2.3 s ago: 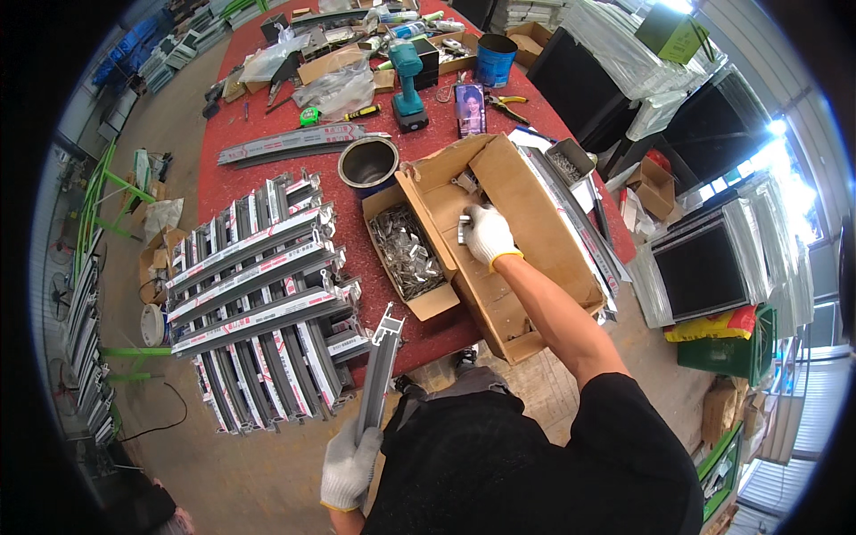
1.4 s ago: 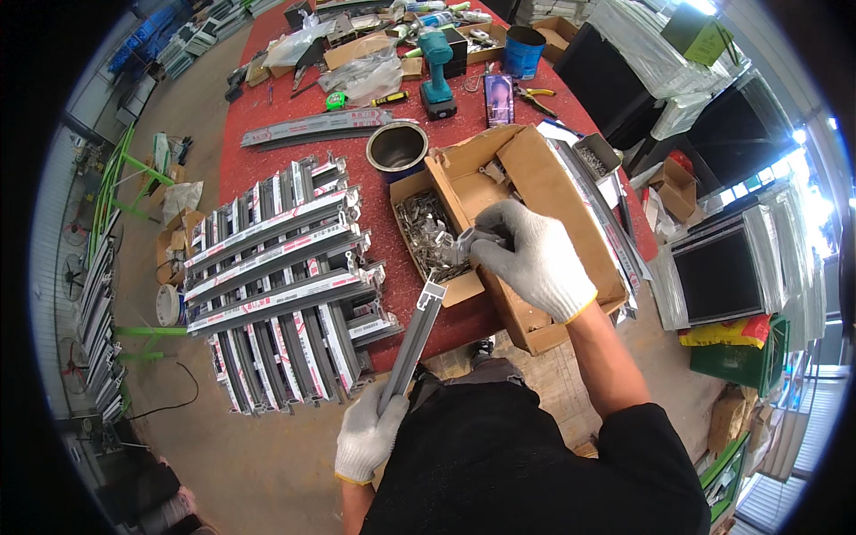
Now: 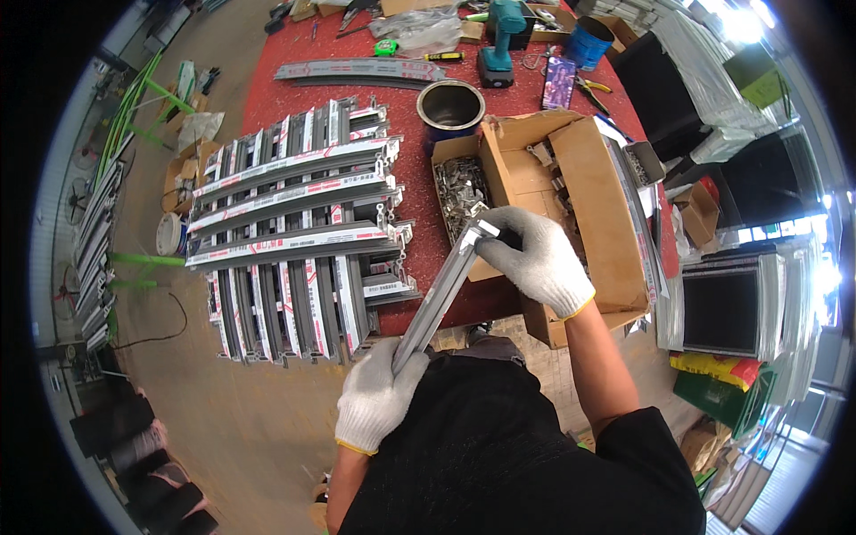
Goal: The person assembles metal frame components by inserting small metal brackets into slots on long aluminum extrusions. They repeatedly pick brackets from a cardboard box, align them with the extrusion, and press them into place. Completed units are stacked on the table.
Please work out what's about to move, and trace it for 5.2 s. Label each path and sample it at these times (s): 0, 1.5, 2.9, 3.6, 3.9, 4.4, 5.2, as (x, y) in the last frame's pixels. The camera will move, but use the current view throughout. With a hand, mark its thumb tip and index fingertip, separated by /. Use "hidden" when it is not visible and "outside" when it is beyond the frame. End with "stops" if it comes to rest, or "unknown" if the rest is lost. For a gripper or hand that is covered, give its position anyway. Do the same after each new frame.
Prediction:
grey aluminum extrusion with printed film: (415, 340) (416, 341) (394, 328) (366, 342) (370, 351) (372, 345) (394, 344)
silver corner bracket: (484, 230) (498, 222) (460, 227) (393, 250) (394, 261) (402, 258) (438, 260)
small flat metal clip: hidden hidden hidden hidden (469, 200) (461, 214) (510, 269)
left hand: (420, 357)/(402, 348) (418, 361)/(398, 349) (399, 348)/(383, 348) (368, 364)/(361, 362) (374, 369)/(365, 368) (375, 367)/(366, 366) (395, 365)/(384, 358)
right hand: (484, 242)/(483, 229) (488, 227)/(493, 207) (491, 226)/(480, 208) (468, 220)/(472, 211) (465, 206)/(474, 207) (472, 221)/(466, 213) (527, 267)/(508, 254)

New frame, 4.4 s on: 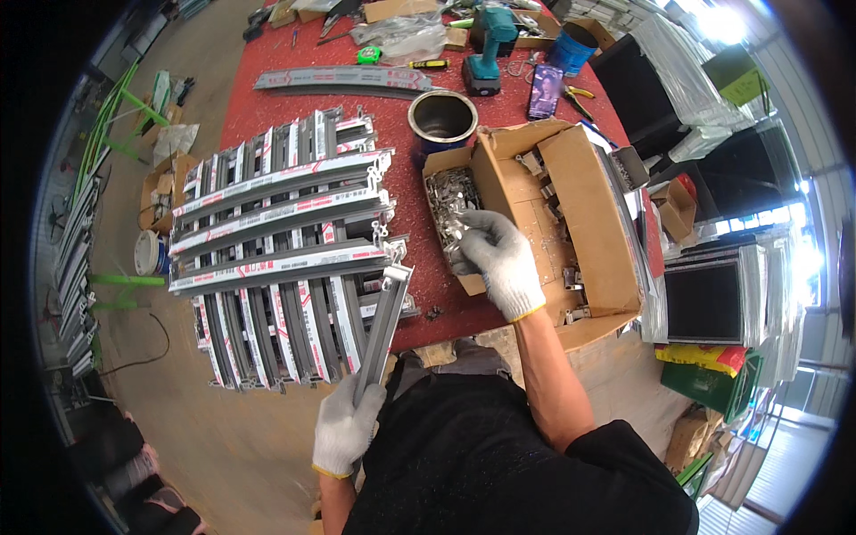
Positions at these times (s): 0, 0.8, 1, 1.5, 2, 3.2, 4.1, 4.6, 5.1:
grey aluminum extrusion with printed film: (372, 365) (395, 362) (397, 369) (393, 382) (392, 386) (391, 393) (403, 388) (402, 378) (393, 375)
silver corner bracket: (396, 274) (433, 275) (434, 276) (420, 288) (418, 292) (414, 299) (437, 306) (440, 295) (434, 287)
small flat metal clip: (456, 227) (510, 283) (503, 281) (475, 263) (471, 271) (459, 274) hidden hidden hidden
left hand: (377, 388)/(366, 386) (398, 384)/(384, 377) (402, 389)/(390, 381) (397, 402)/(393, 392) (395, 406)/(392, 406) (396, 413)/(394, 411) (409, 411)/(398, 398) (407, 403)/(395, 387) (397, 401)/(387, 385)
right hand: (467, 235)/(460, 226) (527, 280)/(506, 267) (514, 284)/(504, 269) (510, 254)/(497, 245) (484, 262)/(471, 255) (474, 280)/(457, 269) (469, 286)/(469, 272) (467, 270)/(471, 260) (486, 264)/(471, 252)

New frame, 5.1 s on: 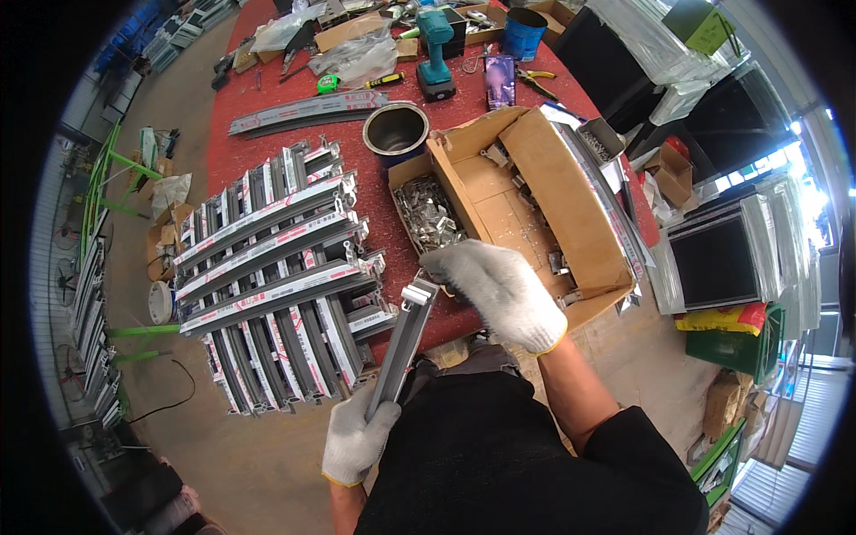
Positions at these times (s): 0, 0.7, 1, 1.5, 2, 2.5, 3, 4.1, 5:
grey aluminum extrusion with printed film: (388, 384) (393, 403) (382, 400) (357, 400) (365, 397) (373, 393) (376, 395) (381, 408) (383, 416)
silver corner bracket: (416, 294) (457, 344) (420, 322) (359, 310) (372, 307) (389, 303) (395, 305) (401, 329) (415, 348)
small flat metal clip: hidden hidden hidden hidden hidden hidden hidden (420, 300) (426, 317)
left hand: (393, 408)/(385, 394) (399, 425)/(384, 406) (385, 422)/(375, 415) (362, 417)/(363, 419) (369, 413)/(367, 411) (379, 410)/(376, 406) (380, 411)/(378, 411) (383, 425)/(383, 421) (387, 435)/(386, 423)
right hand: (444, 265)/(433, 255) (456, 292)/(456, 300) (459, 278)/(453, 295) (434, 323)/(432, 315) (428, 320)/(427, 313) (473, 313)/(471, 303) (456, 319)/(460, 313) (431, 283)/(423, 281) (443, 302)/(427, 306)

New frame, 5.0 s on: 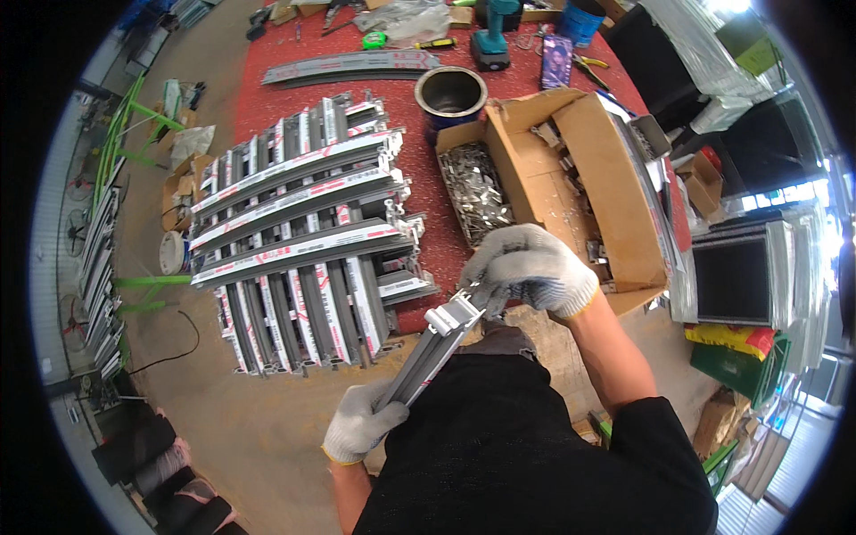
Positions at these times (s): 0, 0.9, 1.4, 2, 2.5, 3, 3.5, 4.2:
grey aluminum extrusion with printed film: (401, 388) (385, 367) (326, 338) (306, 292) (302, 288) (303, 291) (303, 302) (303, 302)
silver corner bracket: (441, 320) (471, 235) (447, 247) (430, 252) (430, 246) (422, 260) (419, 272) (419, 272)
grey aluminum extrusion with printed film: (348, 62) (348, 62) (348, 62) (348, 62) (348, 62) (348, 62) (335, 73) (355, 80)
left hand: (404, 408)/(403, 395) (398, 374)/(388, 375) (319, 357)/(311, 328) (306, 300)/(308, 280) (307, 295)/(307, 273) (301, 304)/(296, 282) (308, 362)/(279, 341) (313, 355)/(283, 349)
right hand: (491, 276)/(470, 278) (447, 288)/(438, 268) (418, 282)/(415, 287) (418, 268)/(422, 270) (418, 273)/(428, 281) (419, 143)/(427, 140) (393, 66)/(396, 66) (406, 96)/(408, 77)

